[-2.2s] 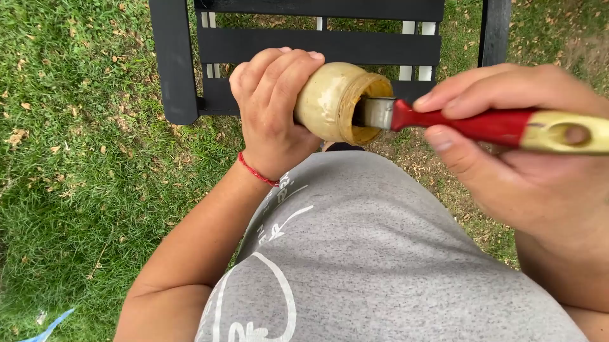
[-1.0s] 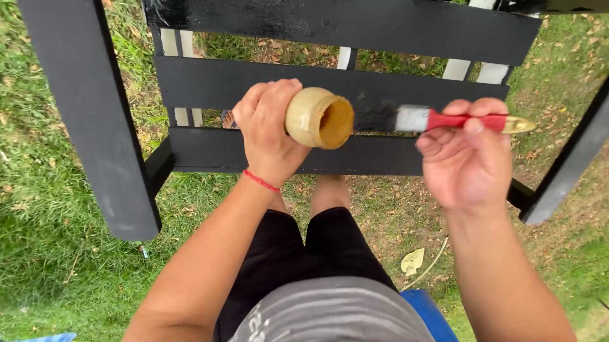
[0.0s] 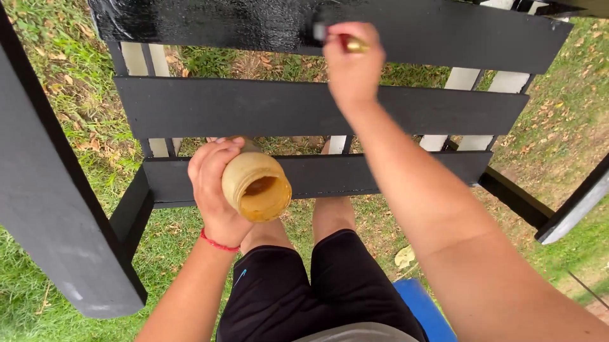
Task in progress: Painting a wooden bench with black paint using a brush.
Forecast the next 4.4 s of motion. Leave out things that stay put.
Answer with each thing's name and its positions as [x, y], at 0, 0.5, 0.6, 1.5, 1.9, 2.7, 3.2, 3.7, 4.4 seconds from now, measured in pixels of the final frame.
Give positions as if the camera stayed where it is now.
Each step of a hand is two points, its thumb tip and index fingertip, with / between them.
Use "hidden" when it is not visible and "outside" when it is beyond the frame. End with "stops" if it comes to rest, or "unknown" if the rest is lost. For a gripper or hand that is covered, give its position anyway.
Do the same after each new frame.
glass jar with yellowish coating: [255, 183] [260, 190] [263, 189] [273, 191] [268, 193] [260, 192] [266, 195] [263, 198] [266, 206]
paintbrush with red and gold handle: [335, 37] [429, 21] [451, 20] [415, 20] [362, 21] [383, 18] [343, 22] [439, 31] [446, 48]
left hand: [270, 180]/[240, 153] [272, 186]/[248, 159] [275, 187]/[250, 158] [280, 181]/[261, 160] [292, 181]/[259, 159] [288, 179]/[248, 159] [295, 184]/[256, 160] [290, 186]/[253, 164] [295, 193]/[255, 173]
right hand: [334, 37]/[331, 32] [431, 20]/[433, 14] [455, 25]/[449, 17] [416, 21]/[413, 18] [362, 16]/[363, 14] [380, 11]/[380, 27] [338, 19]/[332, 19] [432, 30]/[434, 25] [449, 49]/[447, 53]

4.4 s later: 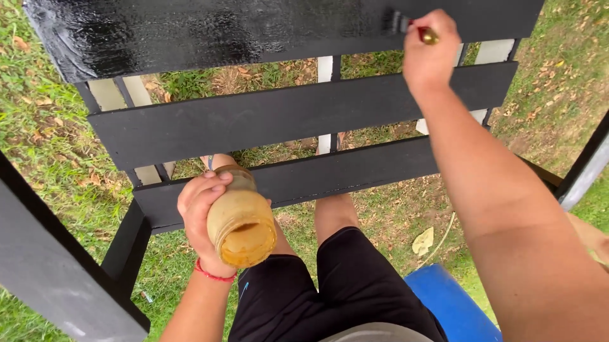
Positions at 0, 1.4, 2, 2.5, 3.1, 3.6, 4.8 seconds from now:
glass jar with yellowish coating: [240, 220] [219, 238] [209, 241] [211, 242] [179, 260] [176, 265] [191, 257]
paintbrush with red and gold handle: [412, 28] [287, 67] [290, 68] [215, 66] [287, 65] [197, 74] [402, 18]
left hand: [270, 202]/[221, 190] [236, 230]/[200, 207] [222, 238]/[192, 211] [222, 239]/[194, 211] [197, 265]/[160, 230] [210, 244]/[152, 238] [221, 242]/[172, 227]
right hand: [416, 28]/[414, 32] [282, 68]/[280, 72] [289, 68]/[287, 69] [209, 61]/[210, 63] [290, 73]/[284, 82] [199, 75]/[191, 79] [411, 19]/[404, 17]

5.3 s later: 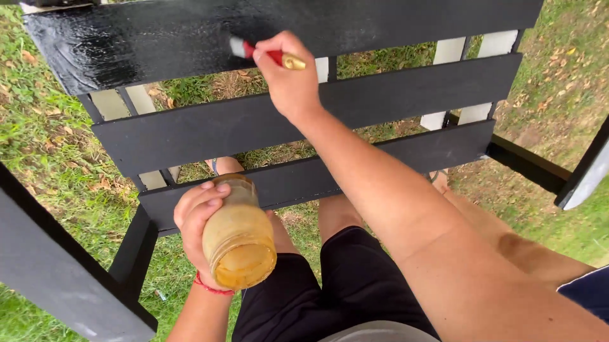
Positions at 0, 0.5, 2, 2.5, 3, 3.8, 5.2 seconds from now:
glass jar with yellowish coating: [238, 236] [274, 221] [264, 225] [258, 234] [269, 241] [249, 258] [187, 276]
paintbrush with red and gold handle: [262, 54] [347, 33] [427, 41] [352, 69] [369, 80] [306, 68] [401, 25]
left hand: [272, 217]/[219, 203] [303, 204]/[258, 187] [295, 206]/[246, 189] [291, 216]/[241, 200] [298, 223]/[253, 208] [278, 236]/[230, 226] [210, 272]/[169, 247]
right hand: [257, 52]/[259, 55] [341, 34]/[343, 40] [428, 45]/[421, 45] [348, 71]/[350, 71] [365, 85]/[361, 90] [303, 67]/[303, 71] [402, 25]/[396, 26]

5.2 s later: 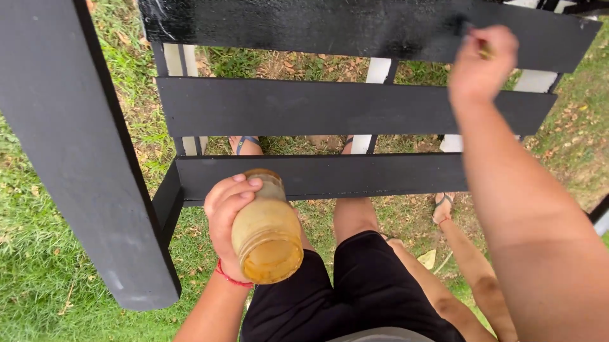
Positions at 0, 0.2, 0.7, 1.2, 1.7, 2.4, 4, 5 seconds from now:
glass jar with yellowish coating: [265, 230] [259, 232] [254, 231] [318, 205] [359, 208] hidden hidden hidden
paintbrush with red and gold handle: [474, 38] [344, 17] [376, 3] [464, 22] [498, 40] outside hidden hidden
left hand: [287, 230]/[252, 198] [280, 229]/[244, 200] [288, 215]/[240, 196] [347, 193]/[308, 168] [382, 196]/[350, 172] unknown
right hand: [474, 38]/[470, 37] [341, 13]/[338, 15] [377, 1]/outside [456, 22]/[461, 22] [499, 40]/[502, 34] outside unknown

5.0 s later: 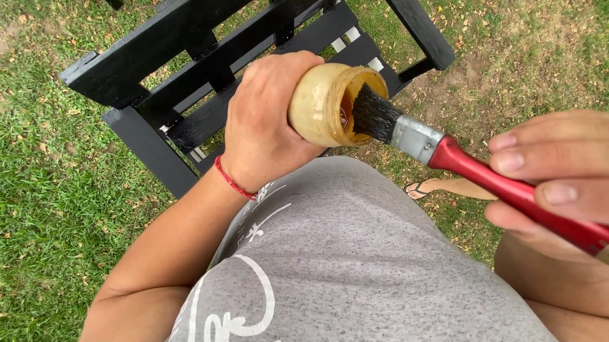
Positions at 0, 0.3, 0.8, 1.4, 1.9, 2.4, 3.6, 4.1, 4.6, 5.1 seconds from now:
glass jar with yellowish coating: [333, 105] [332, 117] [335, 125] [331, 127] [328, 122] [328, 118] [315, 66] [309, 21] [285, 81] [269, 108]
paintbrush with red and gold handle: [481, 171] [469, 163] [466, 168] [459, 159] [454, 165] [450, 166] [428, 32] outside [311, 24] [298, 37]
left hand: [346, 113]/[325, 70] [334, 106]/[317, 71] [335, 107]/[321, 77] [330, 108]/[317, 79] [326, 103]/[312, 75] [324, 98]/[314, 69] [321, 65]/[294, 32] [318, 25]/[292, 3] [296, 74]/[272, 71] [276, 104]/[259, 103]
right hand: [486, 203]/[542, 195] [466, 188]/[515, 155] [448, 186]/[481, 148] [427, 184]/[458, 137] [421, 183]/[449, 146] [420, 190]/[442, 148] outside/[458, 18] outside [313, 23]/[313, 19] [303, 37]/[300, 36]

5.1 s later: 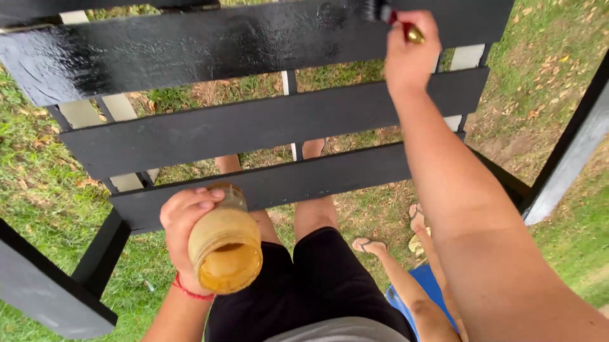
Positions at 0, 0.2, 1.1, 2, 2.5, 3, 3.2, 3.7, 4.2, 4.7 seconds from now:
glass jar with yellowish coating: [225, 243] [210, 243] [209, 238] [206, 247] [205, 256] [209, 259] [215, 259] [228, 256] [234, 254] [242, 232]
paintbrush with red and gold handle: [393, 20] [375, 28] [344, 25] [269, 42] [340, 33] [409, 45] [412, 49] [326, 81] [432, 60] [367, 101]
left hand: [248, 237]/[211, 207] [240, 235]/[196, 208] [245, 226]/[194, 204] [239, 234]/[190, 211] [238, 242]/[192, 220] [245, 245]/[195, 224] [249, 245]/[201, 223] [264, 245]/[216, 220] [264, 242]/[224, 219] [260, 239]/[234, 190]
right hand: [400, 26]/[397, 22] [372, 32]/[369, 28] [345, 28]/[343, 24] [274, 40]/[274, 36] [337, 43]/[332, 47] [410, 47]/[408, 47] [408, 57]/[402, 57] [325, 83]/[327, 81] [427, 67]/[427, 65] [365, 97]/[372, 92]

